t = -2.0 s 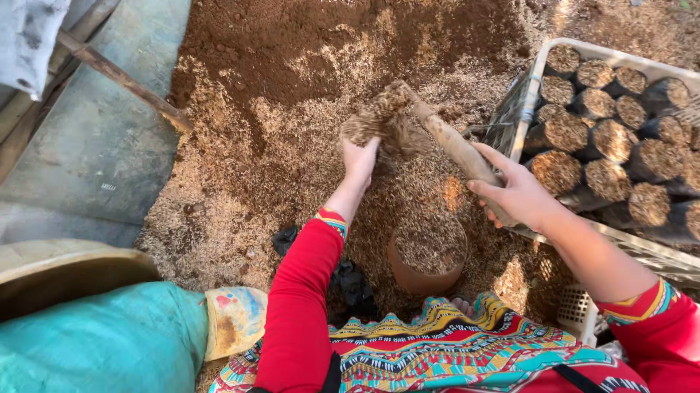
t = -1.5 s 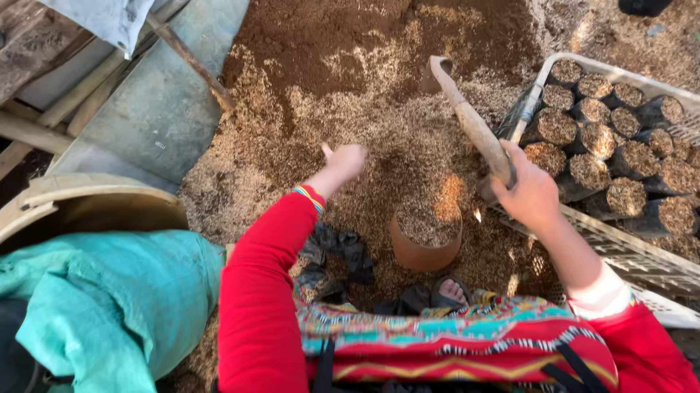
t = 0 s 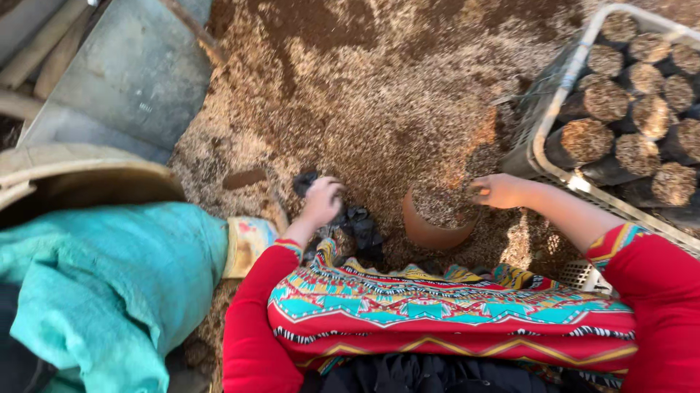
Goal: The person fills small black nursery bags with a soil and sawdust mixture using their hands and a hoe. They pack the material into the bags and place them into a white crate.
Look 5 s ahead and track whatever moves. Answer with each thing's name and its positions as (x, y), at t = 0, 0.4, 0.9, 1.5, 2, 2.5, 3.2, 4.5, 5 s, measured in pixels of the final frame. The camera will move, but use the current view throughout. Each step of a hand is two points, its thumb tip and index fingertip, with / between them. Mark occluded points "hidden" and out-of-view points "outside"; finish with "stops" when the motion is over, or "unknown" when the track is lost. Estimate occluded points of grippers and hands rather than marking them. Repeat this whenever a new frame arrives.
small black nursery bag: hidden (342, 200) (381, 169) (417, 175) (439, 169) (452, 161) (467, 143) (442, 172) (447, 170)
left hand: (338, 199)/(340, 186) (347, 205)/(342, 200) (373, 167)/(372, 166) (415, 160)/(402, 155) (416, 151)/(413, 142) (433, 162)/(434, 141) (447, 162)/(461, 152) (427, 170)/(434, 165) (442, 172)/(440, 159)
right hand: (475, 203)/(472, 191) (480, 200)/(477, 192) (413, 168)/(415, 163) (430, 157)/(427, 152) (455, 153)/(457, 148) (460, 152)/(458, 143) (463, 139)/(466, 129) (442, 145)/(437, 127) (449, 157)/(453, 127)

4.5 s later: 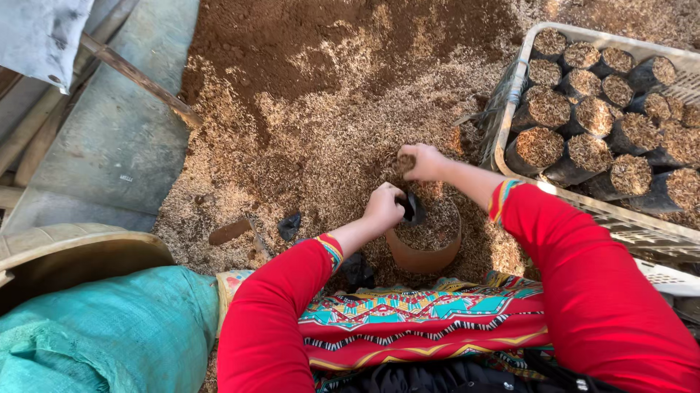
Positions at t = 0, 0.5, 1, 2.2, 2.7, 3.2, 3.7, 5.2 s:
small black nursery bag: (410, 206) (414, 204) (416, 204) hidden hidden (456, 224) (438, 261) (438, 261)
left hand: (398, 205)/(404, 200) (412, 205)/(409, 193) (413, 206)/(417, 196) (427, 221)/(432, 213) (429, 236)/(436, 226) (449, 221)/(455, 219) (394, 214)/(374, 206) outside
right hand: (407, 180)/(398, 163) (411, 192)/(409, 163) (432, 196)/(423, 197) (193, 280)/(199, 275) outside (259, 225)/(256, 219) (386, 155)/(381, 150) (429, 223)/(424, 208)

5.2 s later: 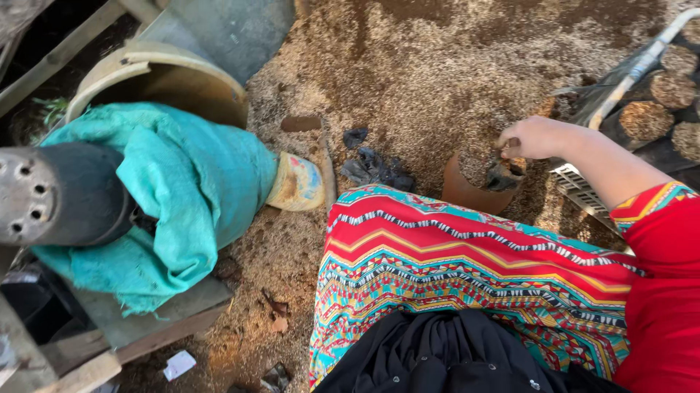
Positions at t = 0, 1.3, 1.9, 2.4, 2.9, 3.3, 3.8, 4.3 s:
small black nursery bag: (502, 176) (513, 134) (511, 134) (509, 127) (500, 132) (511, 130) (519, 122) (501, 126)
left hand: (290, 315)/(293, 320) (502, 152)/(498, 135) (481, 148)/(490, 150) (482, 140)/(495, 135) (486, 148)/(485, 148) (485, 140)/(496, 133) (487, 139)/(501, 132) (483, 145)/(490, 142)
right hand: (503, 157)/(502, 146) (510, 150)/(507, 143) (507, 136)/(496, 127) (497, 135)/(506, 116) (507, 144)/(508, 122) (518, 152)/(508, 144) (495, 132)/(515, 111) (500, 130)/(504, 114)

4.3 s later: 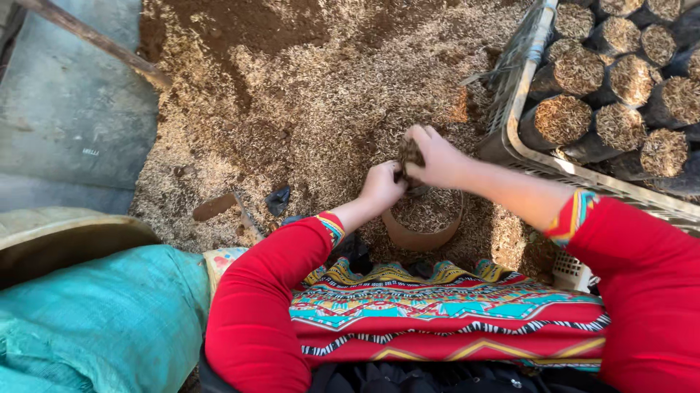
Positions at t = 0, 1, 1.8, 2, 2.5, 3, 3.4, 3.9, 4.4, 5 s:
left hand: (403, 180)/(410, 172) (401, 181)/(408, 164) (401, 181)/(409, 164) (400, 180)/(408, 167) (402, 181)/(406, 169) (403, 182)/(408, 168) (403, 177)/(399, 158) (404, 173)/(407, 187) (396, 161)/(395, 174) (395, 176)/(402, 195)
right hand: (412, 168)/(409, 147) (413, 153)/(406, 131) (430, 149)/(421, 142) (420, 157)/(422, 138) (421, 179)/(413, 166) (425, 181)/(412, 169) (429, 190)/(414, 180) (423, 181)/(417, 176) (423, 169)/(412, 160) (417, 189)/(416, 186)

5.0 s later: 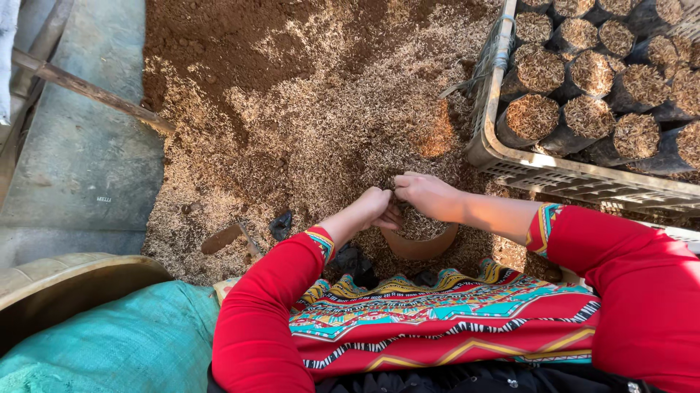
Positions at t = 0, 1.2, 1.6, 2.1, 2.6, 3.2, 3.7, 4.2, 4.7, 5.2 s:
small black nursery bag: (398, 204) (403, 198) (402, 203) (404, 205) (406, 197) (404, 200) (412, 195) (405, 197) stops
left hand: (388, 192)/(397, 210) (394, 190)/(396, 200) (394, 192)/(398, 203) (395, 197)/(401, 203) (400, 192)/(393, 201) (397, 196)/(405, 203) (398, 189)/(385, 192) (396, 190)/(392, 197) stops
right hand: (407, 202)/(405, 199) (412, 195)/(405, 182) (413, 198)/(402, 190) (412, 202)/(403, 194) (416, 195)/(409, 187) (418, 207)/(404, 199) (434, 197)/(425, 186) (418, 195)/(412, 186) (417, 202)/(407, 196) (418, 208)/(405, 201)

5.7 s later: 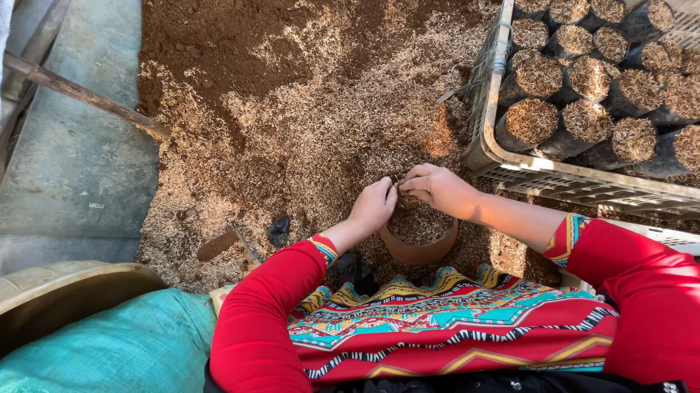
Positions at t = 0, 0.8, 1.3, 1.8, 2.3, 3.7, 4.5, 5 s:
small black nursery bag: (406, 198) (403, 198) (406, 192) (408, 184) (420, 193) outside outside outside
left hand: (396, 187)/(390, 190) (394, 187)/(390, 193) (395, 184)/(395, 199) (378, 163)/(392, 188) (408, 183)/(417, 181) (434, 211)/(440, 236) (434, 210)/(439, 237) (432, 216)/(436, 242)
right hand: (414, 198)/(403, 190) (412, 205)/(401, 200) (404, 181)/(406, 183) (412, 165)/(410, 175) (418, 183)/(420, 182) outside outside outside

